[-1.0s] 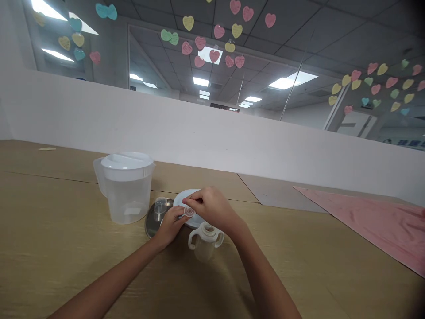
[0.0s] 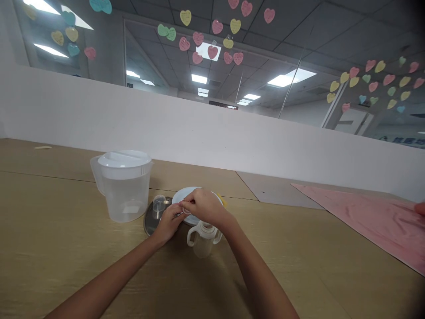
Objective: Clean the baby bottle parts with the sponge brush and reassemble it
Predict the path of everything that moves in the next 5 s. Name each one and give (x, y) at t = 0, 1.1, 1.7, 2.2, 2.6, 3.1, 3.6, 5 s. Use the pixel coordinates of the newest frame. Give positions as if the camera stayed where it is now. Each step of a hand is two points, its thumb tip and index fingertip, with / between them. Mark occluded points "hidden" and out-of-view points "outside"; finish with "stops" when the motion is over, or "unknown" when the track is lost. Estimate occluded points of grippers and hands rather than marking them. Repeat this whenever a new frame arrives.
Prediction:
right hand: (182, 204)/(191, 215) (182, 208)/(195, 217) (186, 206)/(187, 215) (186, 207)/(189, 208) (182, 200)/(187, 204) (181, 192)/(186, 195) (183, 189)/(187, 195) (221, 188)/(222, 191)

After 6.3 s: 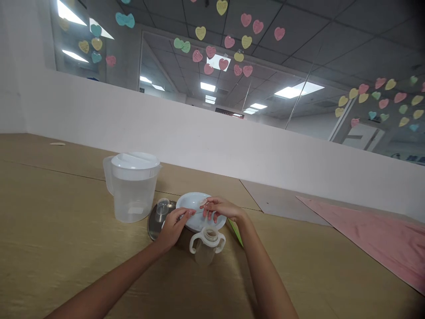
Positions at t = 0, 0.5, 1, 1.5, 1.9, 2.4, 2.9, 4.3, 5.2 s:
small translucent round bottle insert: hidden hidden (214, 190) (213, 216) (211, 230) stops
white screw collar with nipple: hidden (170, 226) (170, 226) (170, 226) (170, 226) (170, 218) (171, 212) (192, 206) (185, 202)
left hand: (191, 211)/(196, 214) (206, 247)/(211, 225) (207, 246)/(208, 227) (207, 247)/(206, 226) (204, 242)/(205, 225) (170, 220)/(174, 207) (168, 210)/(168, 198) (189, 213)/(192, 210) (186, 213)/(185, 224)
right hand: (203, 209)/(200, 210) (199, 215)/(197, 219) (219, 194)/(214, 202) (215, 225)/(212, 221) (220, 225)/(207, 215) (214, 216)/(206, 209) (212, 214)/(206, 209) (191, 217)/(187, 198) (184, 208)/(186, 198)

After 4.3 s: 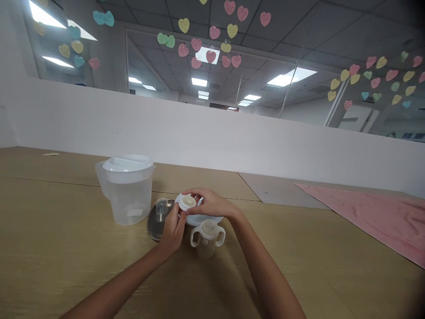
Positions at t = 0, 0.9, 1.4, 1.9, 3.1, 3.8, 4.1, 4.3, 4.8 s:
white screw collar with nipple: (187, 203) (181, 200) (186, 201) (187, 203) (188, 210) (192, 211) (195, 211) (196, 212) (192, 205)
left hand: (186, 210)/(189, 207) (183, 211)/(184, 221) (183, 210)/(184, 221) (188, 212)/(187, 204) (189, 215)/(192, 218) (189, 219)/(197, 221) (192, 223)/(200, 221) (192, 224)/(200, 222) (189, 214)/(189, 211)
right hand: (187, 213)/(182, 195) (180, 206)/(181, 195) (181, 209)/(187, 198) (184, 212)/(181, 201) (177, 203)/(187, 206) (181, 207)/(186, 209) (185, 208)/(186, 210) (185, 209)/(187, 211) (183, 197)/(186, 202)

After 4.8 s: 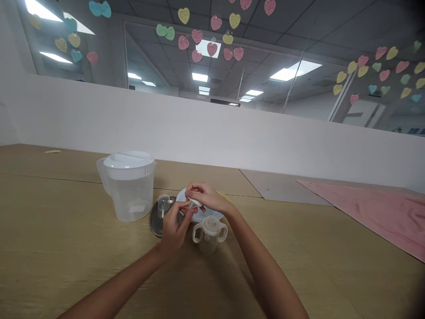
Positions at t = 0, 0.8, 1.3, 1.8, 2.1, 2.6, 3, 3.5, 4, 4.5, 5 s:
white screw collar with nipple: (194, 202) (193, 197) (198, 193) (214, 218) (211, 221) (211, 223) (211, 222) (212, 222) (212, 225) stops
left hand: (191, 211)/(191, 208) (188, 205)/(187, 200) (187, 207)/(186, 198) (211, 236)/(210, 216) (211, 235)/(211, 221) (210, 236)/(211, 220) (210, 236)/(209, 218) (210, 235)/(210, 217) (211, 237)/(208, 211) (214, 236)/(207, 212) (178, 203)/(178, 190)
right hand: (185, 194)/(188, 199) (183, 202)/(185, 198) (196, 196)/(190, 195) (214, 214)/(210, 207) (215, 219)/(210, 214) (216, 218)/(210, 213) (210, 213)/(212, 213) (210, 210)/(204, 203) (206, 227)/(199, 204) (204, 223)/(202, 203) (203, 227)/(201, 202)

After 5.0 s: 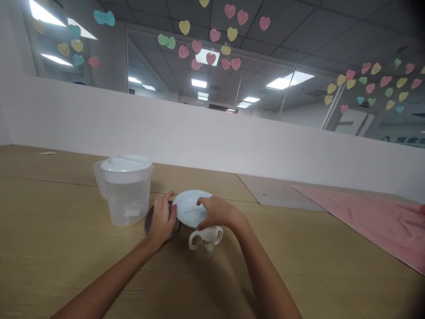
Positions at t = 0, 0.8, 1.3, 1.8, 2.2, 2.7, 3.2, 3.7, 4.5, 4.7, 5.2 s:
clear dome bottle cap: (163, 204) (167, 196) (193, 198) (206, 211) (208, 215) stops
left hand: (174, 207)/(174, 194) (170, 205)/(175, 194) (185, 218)/(185, 205) (206, 244)/(200, 209) (205, 242)/(202, 210) (207, 242)/(206, 224) stops
right hand: (199, 231)/(197, 206) (186, 225)/(193, 203) (188, 210)/(191, 194) (208, 221)/(202, 207) (212, 224)/(204, 211) (211, 228)/(203, 213) stops

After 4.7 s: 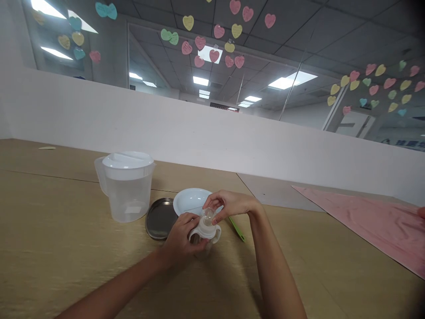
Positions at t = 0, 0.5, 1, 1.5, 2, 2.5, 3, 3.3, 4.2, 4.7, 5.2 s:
clear dome bottle cap: (209, 215) (209, 216) (209, 215) (209, 217) (210, 216) (210, 216) (210, 215) (210, 215) (212, 214) (216, 192) (203, 212)
left hand: (206, 239)/(206, 224) (206, 239)/(206, 224) (206, 239)/(206, 224) (211, 245)/(206, 226) stops
right hand: (214, 227)/(205, 212) (214, 227)/(205, 212) (214, 229)/(205, 212) (214, 228)/(204, 212) (214, 232)/(204, 214) (212, 230)/(204, 215) (212, 229)/(203, 215) (212, 229)/(203, 215) (213, 226)/(203, 212) (214, 199)/(211, 189) (201, 220)/(197, 214)

